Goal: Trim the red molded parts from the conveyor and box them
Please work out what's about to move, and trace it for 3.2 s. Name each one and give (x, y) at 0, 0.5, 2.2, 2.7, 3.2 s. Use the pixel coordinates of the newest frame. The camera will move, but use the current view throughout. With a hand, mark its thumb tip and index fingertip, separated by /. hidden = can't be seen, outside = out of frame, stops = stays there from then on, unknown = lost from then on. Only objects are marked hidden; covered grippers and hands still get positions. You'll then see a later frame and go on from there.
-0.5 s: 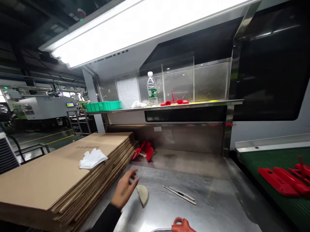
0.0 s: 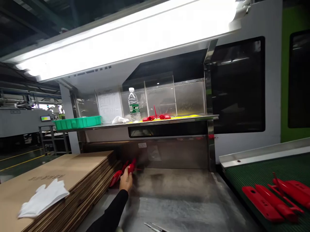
red molded housing set: (129, 168) outside hidden hidden outside
left hand: (135, 169)/(133, 166) outside outside outside outside
right hand: (188, 199)/(189, 191) outside unknown

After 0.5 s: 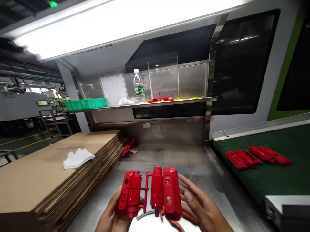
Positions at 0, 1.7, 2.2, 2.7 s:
red molded housing set: (150, 193) (145, 223) (147, 223) (156, 224)
left hand: (120, 186)/(132, 187) (135, 222)/(137, 203) (126, 216)/(140, 231) (134, 201)/(159, 203)

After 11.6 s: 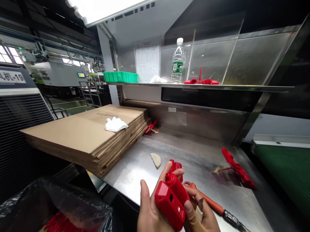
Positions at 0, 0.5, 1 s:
left hand: (145, 179)/(169, 165) (147, 180)/(170, 167) (159, 178)/(155, 164)

